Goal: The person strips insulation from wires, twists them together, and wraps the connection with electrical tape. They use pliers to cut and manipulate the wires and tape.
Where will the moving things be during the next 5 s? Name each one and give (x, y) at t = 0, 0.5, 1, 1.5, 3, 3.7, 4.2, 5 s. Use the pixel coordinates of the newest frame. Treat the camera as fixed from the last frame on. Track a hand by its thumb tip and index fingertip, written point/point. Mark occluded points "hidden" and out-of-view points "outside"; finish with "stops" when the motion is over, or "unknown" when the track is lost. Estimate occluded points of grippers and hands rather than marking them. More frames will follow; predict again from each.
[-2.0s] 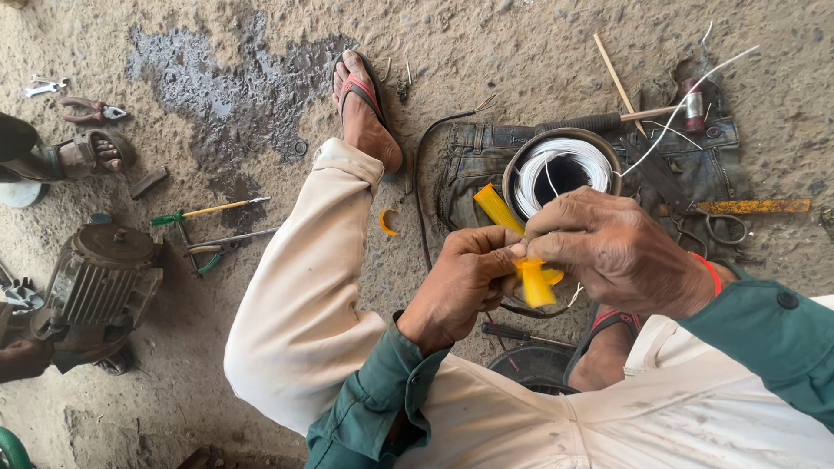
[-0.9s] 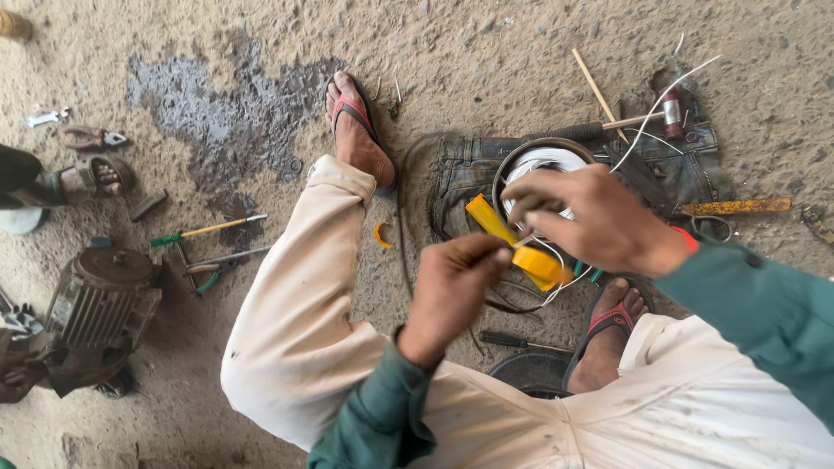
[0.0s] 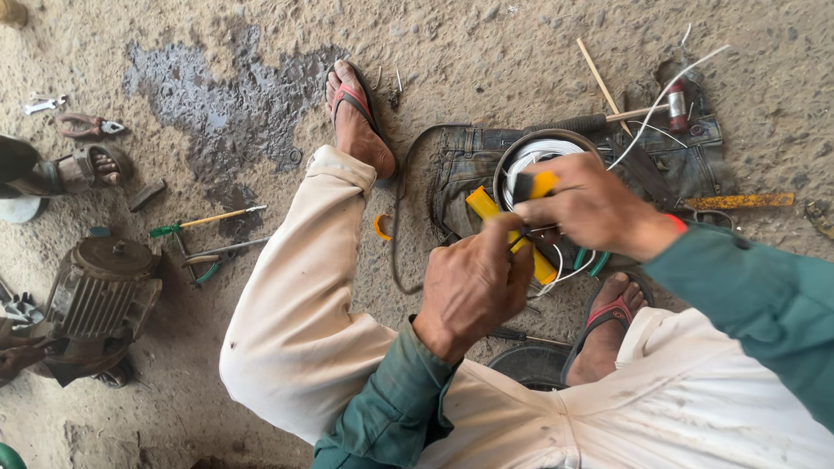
yellow-handled knife: (534, 186) (532, 266) (524, 273) (678, 113) (633, 167) stops
black multi-core electric cable: (395, 237) (408, 228) (413, 224) (423, 196) (401, 250) (390, 271) (412, 234) (404, 218)
left hand: (521, 250)/(510, 226) (518, 241)/(519, 250) (513, 246)/(514, 256) (520, 234)/(497, 241) (456, 277)/(465, 263) (505, 294)/(493, 284) (457, 280)/(451, 282) (438, 250)/(435, 247)
right hand: (519, 210)/(532, 210) (547, 248)/(527, 242) (519, 286)/(520, 292) (686, 114)/(666, 119) (549, 275)/(532, 268) (562, 228)/(549, 234) (660, 177)/(653, 190) (787, 143)/(752, 163)

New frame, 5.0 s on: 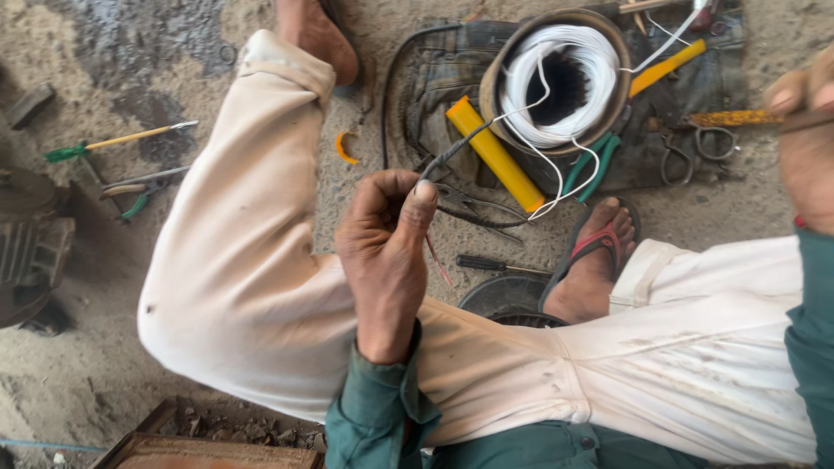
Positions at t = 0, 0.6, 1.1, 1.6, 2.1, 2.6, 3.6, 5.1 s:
roll of black electrical tape: hidden hidden hidden hidden (586, 227) (570, 202) (587, 229) (583, 246)
black multi-core electric cable: (384, 143) (399, 135) (391, 135) (393, 136) (362, 203) (381, 162) (377, 157) (371, 166)
left hand: (429, 188)/(425, 184) (412, 172)/(409, 176) (457, 190)/(430, 189) (464, 219)/(456, 183) (482, 230)/(485, 216) (521, 228)/(513, 206) (544, 240)/(540, 215) (536, 247)/(535, 221)
right hand: outside/(807, 83) (803, 81)/(747, 98) (564, 204)/(554, 188) (582, 159)/(596, 170) (619, 247)/(617, 227) (624, 176)/(569, 170) (597, 207)/(553, 216) (575, 228)/(534, 230)

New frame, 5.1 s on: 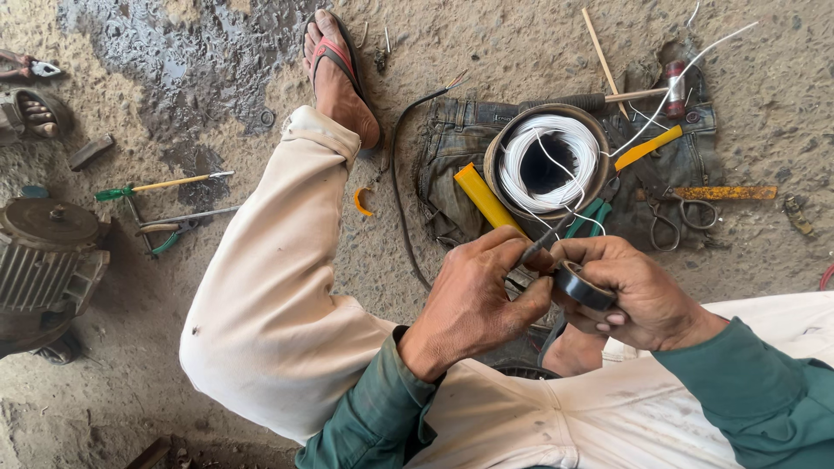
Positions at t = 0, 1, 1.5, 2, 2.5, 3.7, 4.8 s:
roll of black electrical tape: (584, 288) (552, 260) (548, 255) (538, 274) (543, 265) (542, 268) (517, 245)
black multi-core electric cable: (400, 211) (414, 196) (401, 209) (394, 219) (395, 224) (371, 243) (403, 221)
left hand: (542, 287)/(542, 264) (508, 260)/(508, 259) (470, 273)/(480, 244) (499, 252)/(489, 237) (489, 254)/(474, 203) (508, 262)/(521, 246) (500, 234)/(512, 271)
right hand: (577, 271)/(540, 271) (567, 277)/(554, 275) (548, 280)/(548, 267) (546, 287)/(532, 275) (546, 286)/(538, 274) (534, 295)/(544, 275) (551, 278)/(546, 250)

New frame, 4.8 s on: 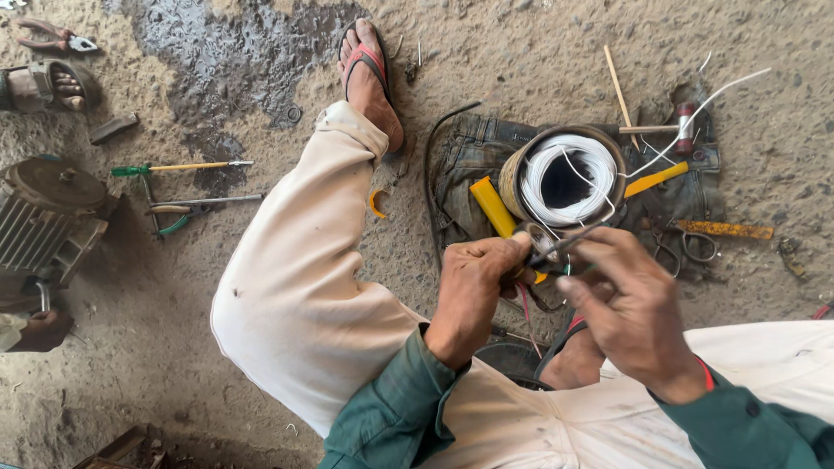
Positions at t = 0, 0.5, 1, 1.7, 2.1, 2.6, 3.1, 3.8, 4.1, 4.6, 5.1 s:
roll of black electrical tape: (537, 246) (566, 275) (523, 243) (570, 269) (540, 250) (564, 256) (562, 264) (556, 272) (554, 252) (552, 262) (559, 246)
black multi-core electric cable: (430, 215) (417, 227) (444, 206) (435, 217) (449, 200) (433, 219) (424, 221) (434, 210) (432, 220) (446, 202) (436, 215)
left hand: (522, 234)/(529, 271) (537, 271)/(535, 246) (520, 239)/(530, 270) (541, 254)/(554, 231) (525, 238)/(537, 282) (551, 266)/(537, 247) (525, 261)/(551, 234) (529, 260)/(527, 272) (543, 274)/(552, 243) (534, 252)/(539, 281) (564, 284)/(559, 261)
right hand: (567, 280)/(564, 253) (577, 302)/(567, 288) (585, 285)/(574, 266) (583, 314)/(571, 277) (565, 284)/(556, 252) (567, 281)/(566, 265) (593, 309)/(569, 275) (571, 288)/(565, 282) (609, 303)/(577, 269) (564, 287)/(558, 271) (623, 301)/(593, 267)

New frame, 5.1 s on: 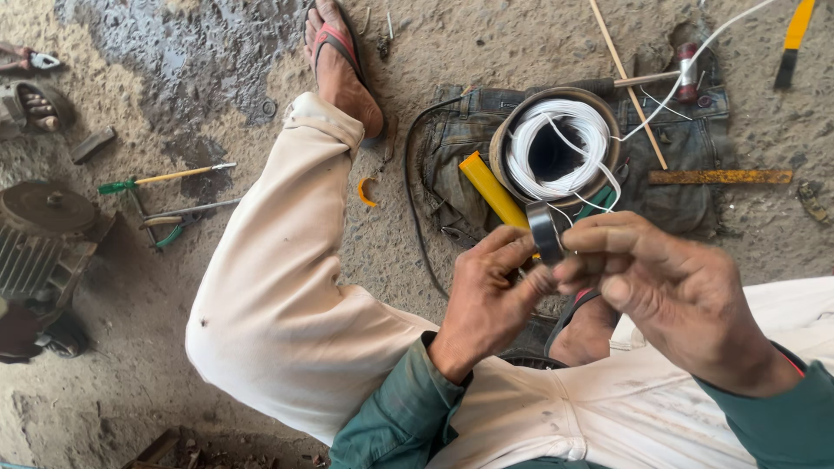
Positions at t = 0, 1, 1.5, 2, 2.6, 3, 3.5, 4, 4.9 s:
yellow-handled knife: (795, 36) (795, 36) (795, 36) (773, 33) (619, 150) stops
roll of black electrical tape: (545, 234) (509, 217) (490, 198) (494, 216) (560, 189) (561, 244) (555, 268) (518, 236) (514, 234)
black multi-core electric cable: (413, 211) (415, 187) (442, 124) (453, 123) (455, 121) (438, 200) (423, 237) stops
left hand: (555, 273)/(550, 247) (525, 240)/(530, 264) (489, 210)/(503, 247) (495, 214)/(508, 254) (546, 171)/(563, 224) (550, 241)/(557, 270) (524, 248)/(529, 235) (506, 241)/(528, 272) (528, 247)/(526, 281)
right hand: (617, 290)/(583, 254) (626, 245)/(596, 230) outside (737, 69)/(756, 69) (589, 242)/(579, 208) (581, 276)/(578, 245) (571, 289)/(566, 274) (580, 264)/(559, 251) (583, 264)/(558, 245)

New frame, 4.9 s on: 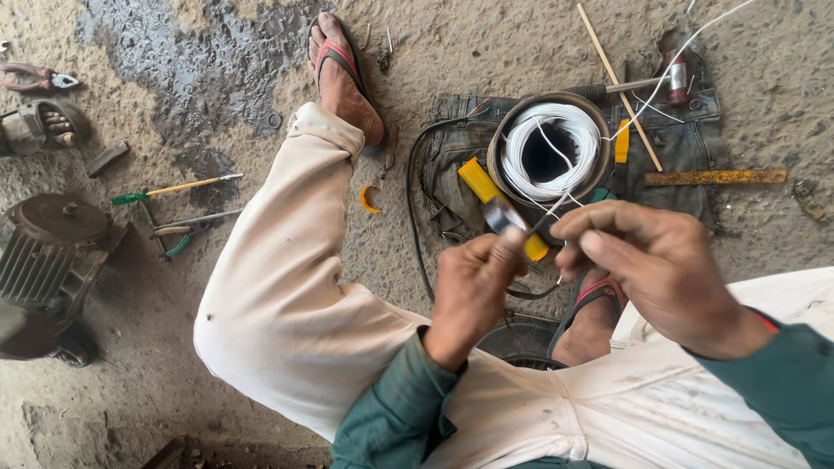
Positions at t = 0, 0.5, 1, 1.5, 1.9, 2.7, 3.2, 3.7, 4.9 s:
roll of black electrical tape: (506, 219) (543, 234) (544, 256) (523, 252) (533, 246) (529, 233) (521, 246) (511, 223) (524, 241)
black multi-core electric cable: (413, 228) (411, 218) (406, 226) (413, 204) (412, 222) (413, 214) (422, 212) (420, 218) (422, 208)
left hand: (519, 232)/(519, 268) (511, 249)/(495, 246) (513, 250)/(520, 235) (505, 228)/(520, 263) (515, 261)/(526, 233) (510, 253)/(517, 233) (505, 230)/(510, 270) (524, 239)/(527, 254) (504, 229)/(508, 271)
right hand: (575, 246)/(550, 229) (569, 246)/(562, 233) (578, 279)/(544, 255) (542, 270)/(532, 247) (587, 280)/(550, 246) (576, 273)/(542, 240) (539, 270)/(531, 244) (581, 254)/(555, 241) (539, 267)/(529, 239)

